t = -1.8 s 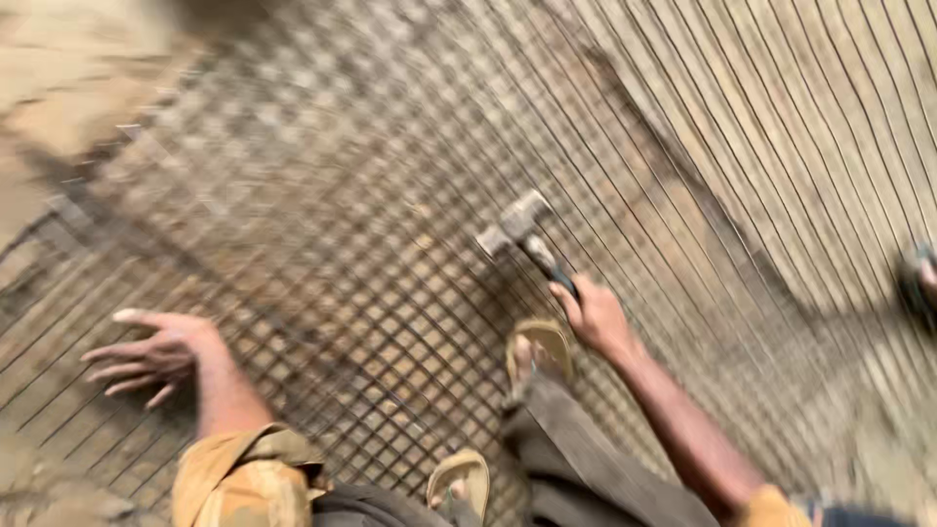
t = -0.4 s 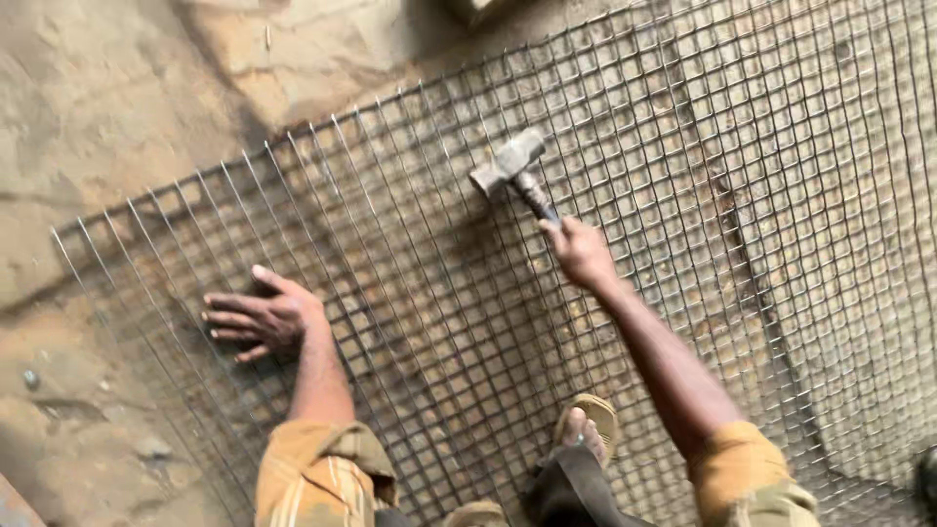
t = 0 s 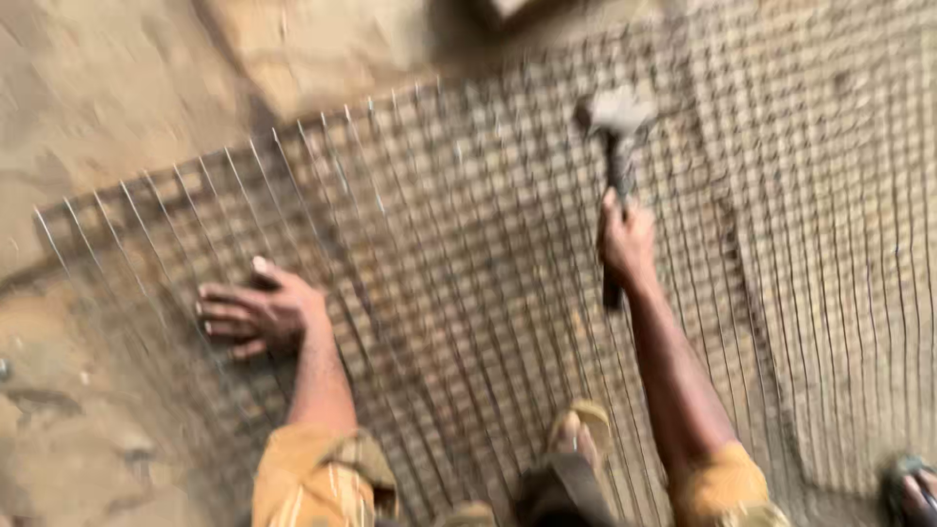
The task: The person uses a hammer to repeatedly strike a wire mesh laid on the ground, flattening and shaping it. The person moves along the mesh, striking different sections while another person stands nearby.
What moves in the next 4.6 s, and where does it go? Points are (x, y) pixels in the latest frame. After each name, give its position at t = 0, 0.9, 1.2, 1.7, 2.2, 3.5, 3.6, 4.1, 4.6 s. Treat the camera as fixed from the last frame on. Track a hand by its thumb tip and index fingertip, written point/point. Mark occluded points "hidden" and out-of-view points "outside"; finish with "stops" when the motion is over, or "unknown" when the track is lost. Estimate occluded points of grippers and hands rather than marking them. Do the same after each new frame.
small sledgehammer with dark handle: (618, 155) (472, 148) (365, 176) (429, 277) (434, 317) (595, 434) (623, 439) (669, 410) (732, 448)
left hand: (259, 263)/(201, 293) (264, 251)/(205, 280) (262, 257)/(204, 284) (263, 262)/(209, 285) (261, 255)/(207, 277) (272, 282)/(188, 269) (314, 305)/(247, 272) (494, 366)/(497, 305) (610, 369)/(583, 335)
right hand: (604, 199)/(601, 228) (459, 208)/(458, 224) (393, 233)/(408, 245) (428, 312)/(434, 322) (439, 358)/(452, 361) (606, 479)/(611, 482) (628, 492)/(628, 494) (668, 448)/(659, 461) (715, 463)/(703, 463)

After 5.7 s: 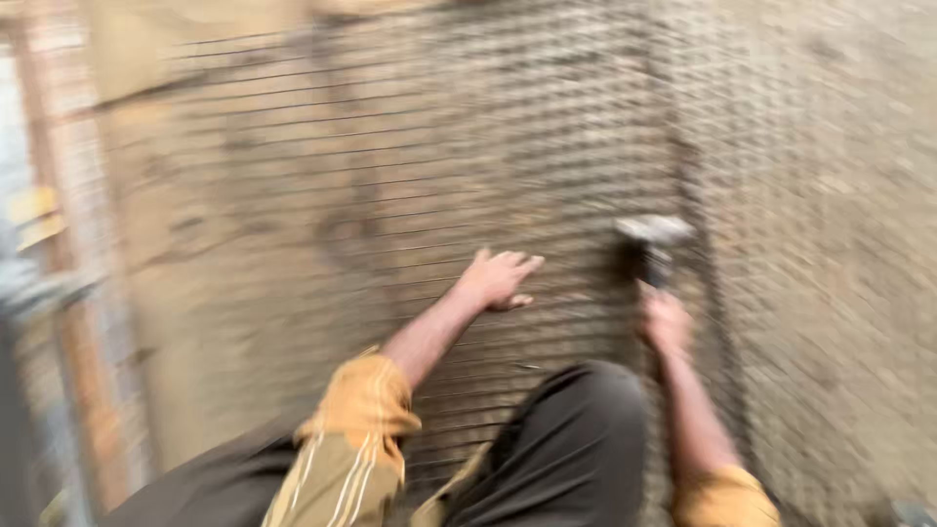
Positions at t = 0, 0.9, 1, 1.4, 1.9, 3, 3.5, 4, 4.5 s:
small sledgehammer with dark handle: (654, 256) (623, 289) (573, 291) (416, 293) (379, 261) (389, 114) (301, 136) (281, 123) (225, 125)
left hand: (527, 302)/(536, 260) (198, 205)/(176, 193) (198, 194)/(177, 194) (202, 163)/(170, 171) (207, 167)/(170, 169) (210, 172)/(172, 170) (209, 171)/(176, 169) (212, 182)/(181, 178) (211, 181)/(185, 178)
right hand: (644, 284)/(650, 295) (611, 305)/(615, 329) (562, 307)/(560, 328) (390, 336)/(391, 340) (361, 292)/(364, 311) (370, 159)/(369, 180) (292, 171)/(309, 184) (263, 149)/(278, 161) (223, 160)/(243, 175)

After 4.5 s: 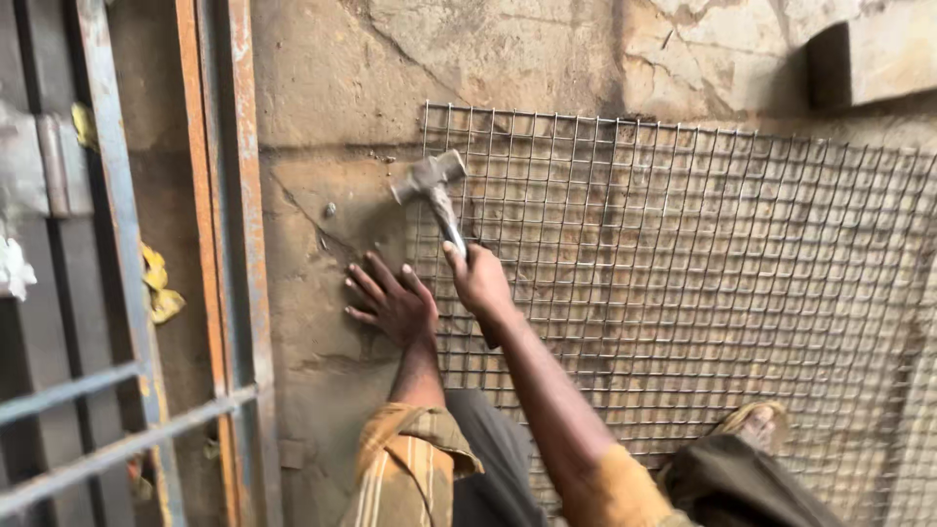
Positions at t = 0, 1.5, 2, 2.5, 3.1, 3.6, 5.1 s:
small sledgehammer with dark handle: (441, 205) (619, 152) (572, 235) (453, 245) (573, 276) (517, 372) (485, 484)
left hand: (402, 266)/(362, 253) (398, 262)/(360, 248) (401, 272)/(362, 258) (393, 267)/(360, 253) (390, 264)/(358, 248) (391, 254)/(356, 241) (393, 244)/(351, 235)
right hand: (443, 259)/(454, 272) (596, 197)/(583, 220) (548, 273)/(541, 276) (452, 287)/(466, 290) (559, 324)/(557, 333) (513, 410)/(519, 405) outside

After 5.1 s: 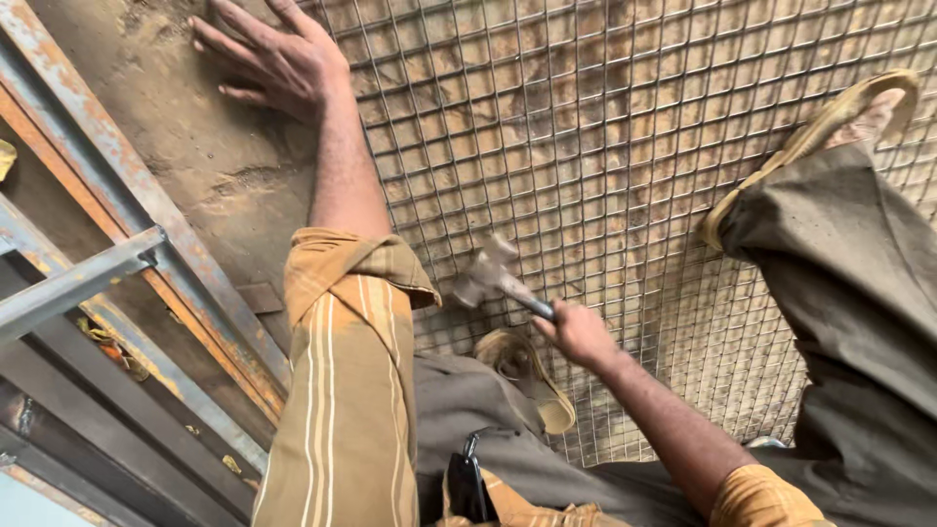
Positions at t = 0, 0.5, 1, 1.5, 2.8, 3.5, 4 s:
small sledgehammer with dark handle: (508, 284) (614, 235) (709, 128) outside outside outside (531, 111)
right hand: (532, 327)/(550, 324) (609, 284)/(611, 302) (673, 168)/(657, 190) outside outside outside (543, 164)/(568, 163)

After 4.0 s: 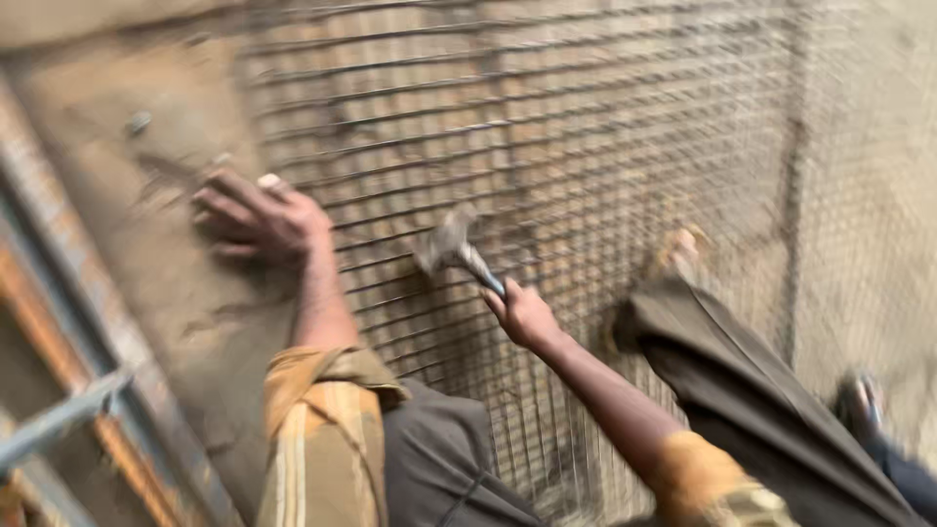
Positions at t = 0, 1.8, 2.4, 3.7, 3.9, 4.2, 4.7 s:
small sledgehammer with dark handle: (467, 256) (450, 405) (395, 382) (587, 371) (632, 363) (648, 360) (680, 321)
left hand: (264, 179)/(208, 174) (332, 212)/(287, 185) (329, 216)/(284, 181) (337, 229)/(261, 190) (392, 249)/(348, 197) (484, 283)/(472, 227) (494, 282)/(472, 232)
right hand: (479, 296)/(497, 294) (482, 434)/(492, 419) (428, 411)/(446, 397) (602, 404)/(608, 405) (627, 406)/(625, 407) (647, 391)/(649, 399) (676, 347)/(669, 359)

